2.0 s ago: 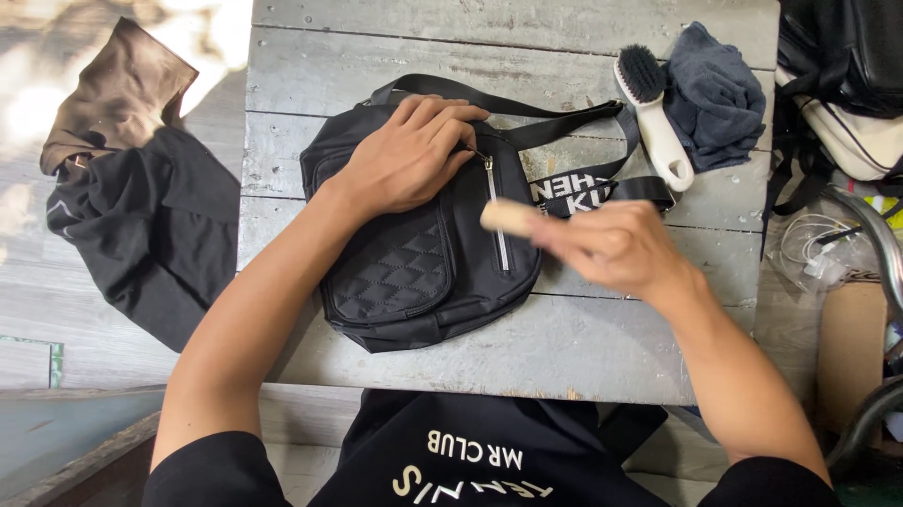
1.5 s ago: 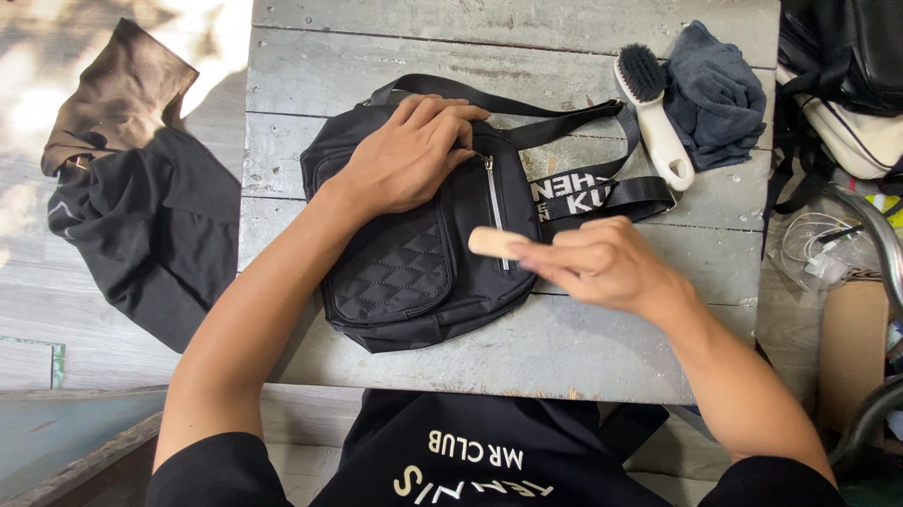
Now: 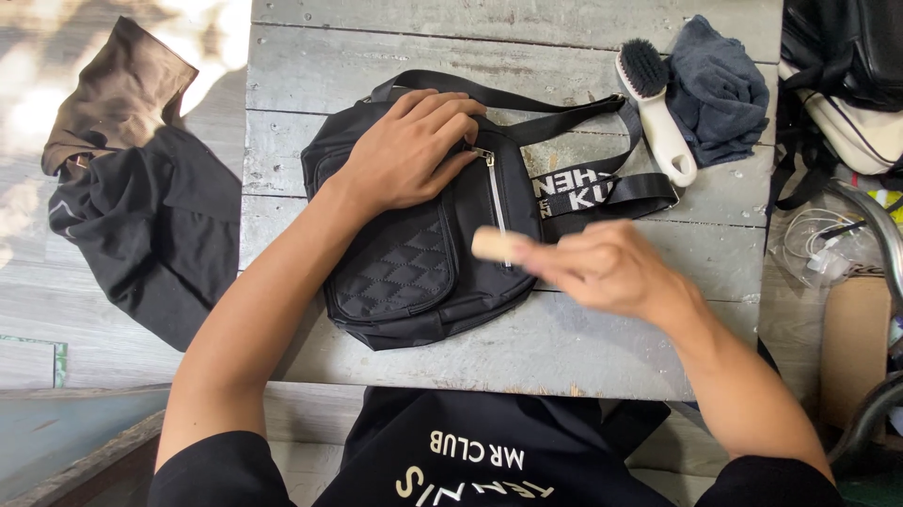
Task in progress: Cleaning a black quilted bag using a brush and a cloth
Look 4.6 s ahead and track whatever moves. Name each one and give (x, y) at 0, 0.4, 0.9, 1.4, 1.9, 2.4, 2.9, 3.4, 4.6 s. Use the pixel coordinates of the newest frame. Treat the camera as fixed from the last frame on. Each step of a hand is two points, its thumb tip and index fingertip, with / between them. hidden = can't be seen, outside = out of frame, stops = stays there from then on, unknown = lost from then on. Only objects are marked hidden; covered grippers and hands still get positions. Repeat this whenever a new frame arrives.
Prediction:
black quilted bag: (422, 223) (423, 220) (423, 221) (423, 220) (422, 218) (420, 216) (420, 208) (413, 197) (404, 179)
small wooden brush: (519, 251) (513, 278) (539, 213) (517, 274) (525, 220) (514, 253) (540, 205) (504, 250) (494, 270)
left hand: (478, 155)/(468, 140) (477, 154)/(460, 140) (477, 157)/(457, 146) (477, 154)/(457, 142) (476, 152)/(456, 139) (473, 147)/(452, 136) (463, 136)/(445, 124) (450, 116)/(431, 109) (427, 92)/(408, 89)
right hand: (536, 266)/(514, 250) (536, 279)/(509, 269) (547, 237)/(532, 220) (541, 271)/(518, 267) (536, 245)/(519, 232) (536, 257)/(517, 243) (549, 225)/(532, 209) (538, 245)/(510, 237) (525, 266)/(500, 265)

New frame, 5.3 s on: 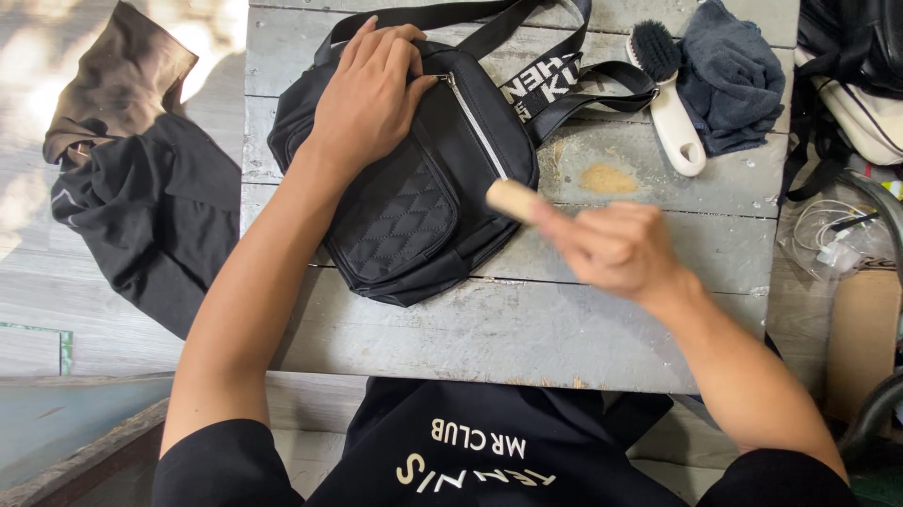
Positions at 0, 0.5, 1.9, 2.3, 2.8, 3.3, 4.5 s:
black quilted bag: (406, 168) (405, 165) (419, 141) stops
small wooden brush: (531, 210) (516, 221) (506, 225) (491, 244) (469, 274) (517, 213) (493, 233)
left hand: (430, 75)/(410, 72) (452, 120)/(431, 81) (475, 144)/(449, 113) stops
right hand: (559, 219)/(532, 209) (543, 230)/(522, 221) (525, 241)/(494, 221) (522, 258)/(483, 240) (519, 271)/(464, 261) (535, 234)/(505, 209) (517, 251)/(480, 238)

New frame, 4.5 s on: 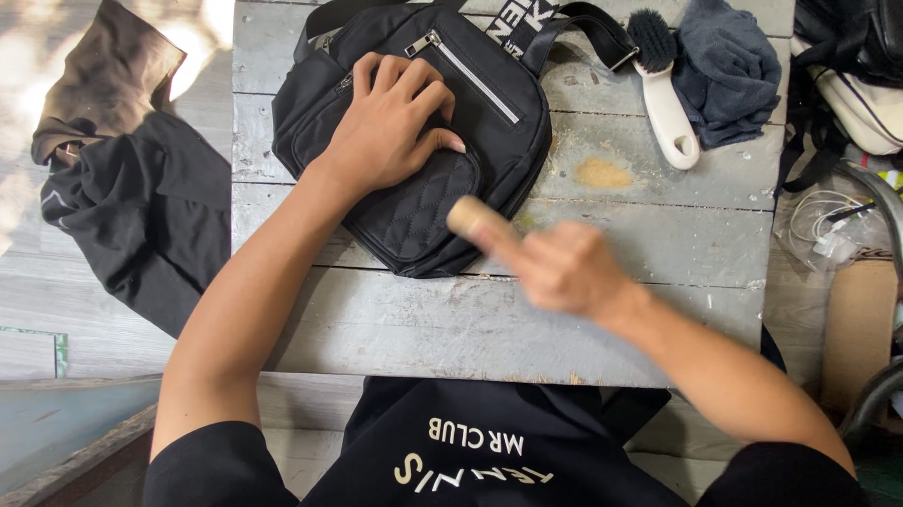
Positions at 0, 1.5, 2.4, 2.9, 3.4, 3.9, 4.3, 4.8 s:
small wooden brush: (488, 231) (517, 230) (512, 228) (554, 172) (525, 214) (524, 227) (513, 238) (546, 221)
right hand: (513, 249)/(475, 237) (549, 195)/(502, 203) (551, 196)/(501, 199) (580, 177)/(568, 151) (562, 195)/(524, 194) (565, 202)/(520, 209) (554, 207)/(508, 219) (586, 195)/(546, 204)

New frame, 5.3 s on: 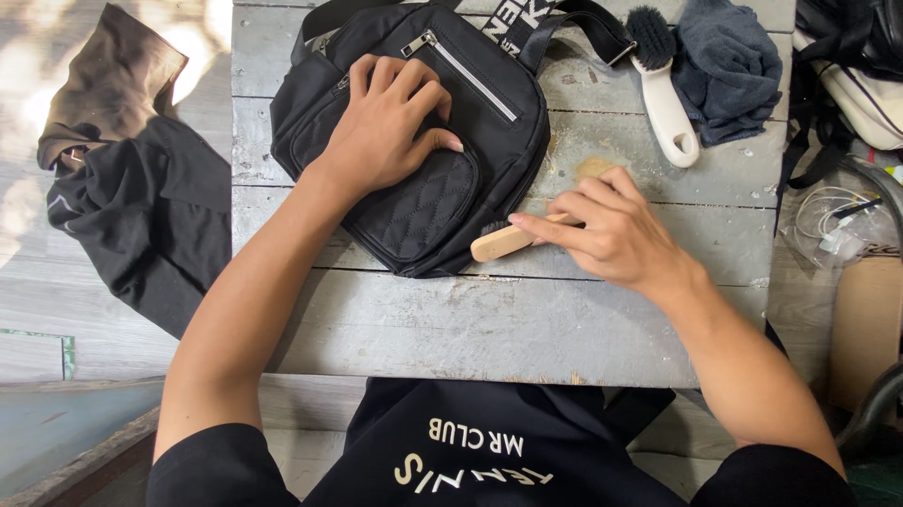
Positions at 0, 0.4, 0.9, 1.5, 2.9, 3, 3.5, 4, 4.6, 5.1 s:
small wooden brush: (516, 237) (466, 268) (553, 200) (533, 217) (470, 266) (490, 249) (504, 237) (539, 189) (520, 214) (582, 147)
left hand: (465, 139)/(439, 108) (465, 139)/(439, 108) (466, 140)/(439, 108) (466, 140)/(438, 107) (463, 139)/(439, 109) (464, 139)/(439, 109) (465, 139)/(439, 109) (464, 140)/(441, 109) (465, 143)/(442, 112) (467, 158)/(446, 126)
right hand: (551, 212)/(512, 216) (504, 244)/(466, 244) (579, 187)/(557, 180) (582, 179)/(530, 193) (508, 237)/(475, 243) (536, 213)/(491, 227) (537, 204)/(502, 213) (563, 172)/(543, 169) (552, 185)/(525, 183) (603, 145)/(590, 134)

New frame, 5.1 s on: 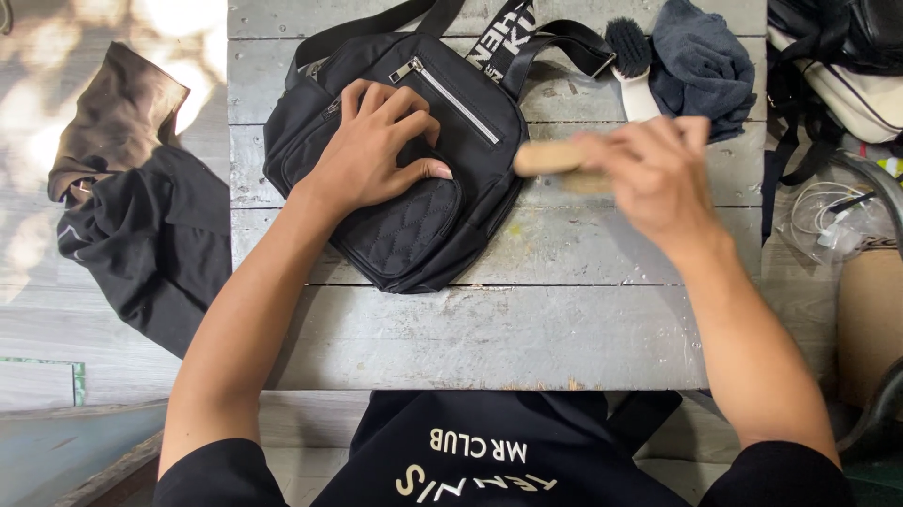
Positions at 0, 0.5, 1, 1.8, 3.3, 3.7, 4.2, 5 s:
black quilted bag: (399, 161) (403, 167) (416, 187) (424, 199) (419, 203) (411, 192) (485, 191) (484, 192)
small wooden brush: (564, 156) (531, 161) (508, 173) (501, 197) (527, 183) (591, 126) (529, 168) (492, 190)
left hand: (452, 172)/(431, 142) (462, 177)/(434, 147) (479, 198)/(444, 163) (486, 210)/(448, 169) (428, 179)/(412, 155) (405, 165)/(372, 155) (451, 190)/(433, 212) (443, 145)/(442, 98)
right hand: (584, 153)/(570, 143) (543, 183)/(528, 160) (531, 197)/(509, 161) (528, 210)/(506, 185) (548, 205)/(525, 180) (617, 157)/(602, 123) (556, 197)/(538, 168) (514, 209)/(499, 186)

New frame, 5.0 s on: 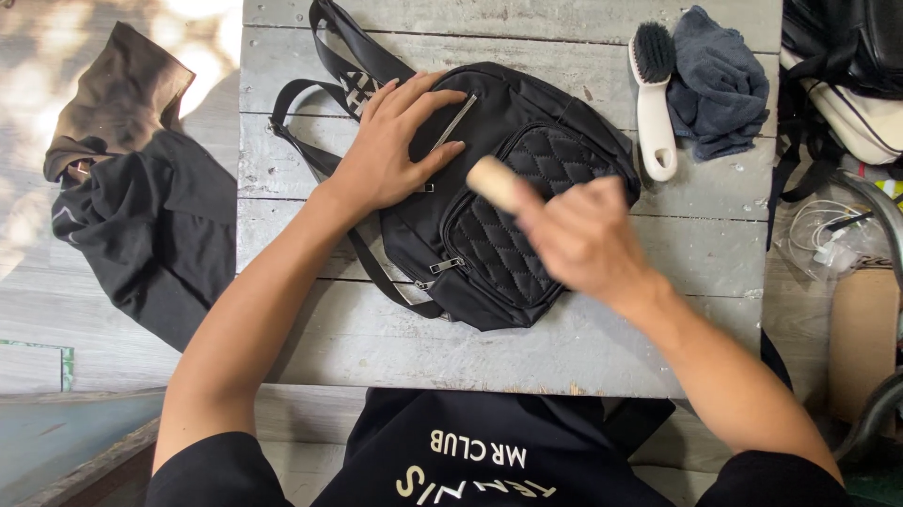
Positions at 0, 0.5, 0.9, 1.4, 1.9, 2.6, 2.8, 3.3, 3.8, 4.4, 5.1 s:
small wooden brush: (506, 193) (491, 220) (504, 187) (520, 159) (482, 208) (484, 212) (510, 176) (505, 184) (495, 201) (516, 167) (491, 208)
right hand: (527, 212)/(515, 189) (522, 221)/(503, 199) (526, 207)/(516, 179) (533, 195)/(520, 166) (514, 221)/(493, 194) (519, 218)/(497, 194) (534, 205)/(510, 178) (539, 201)/(517, 174) (524, 218)/(505, 191) (535, 201)/(516, 176) (521, 219)/(501, 194)

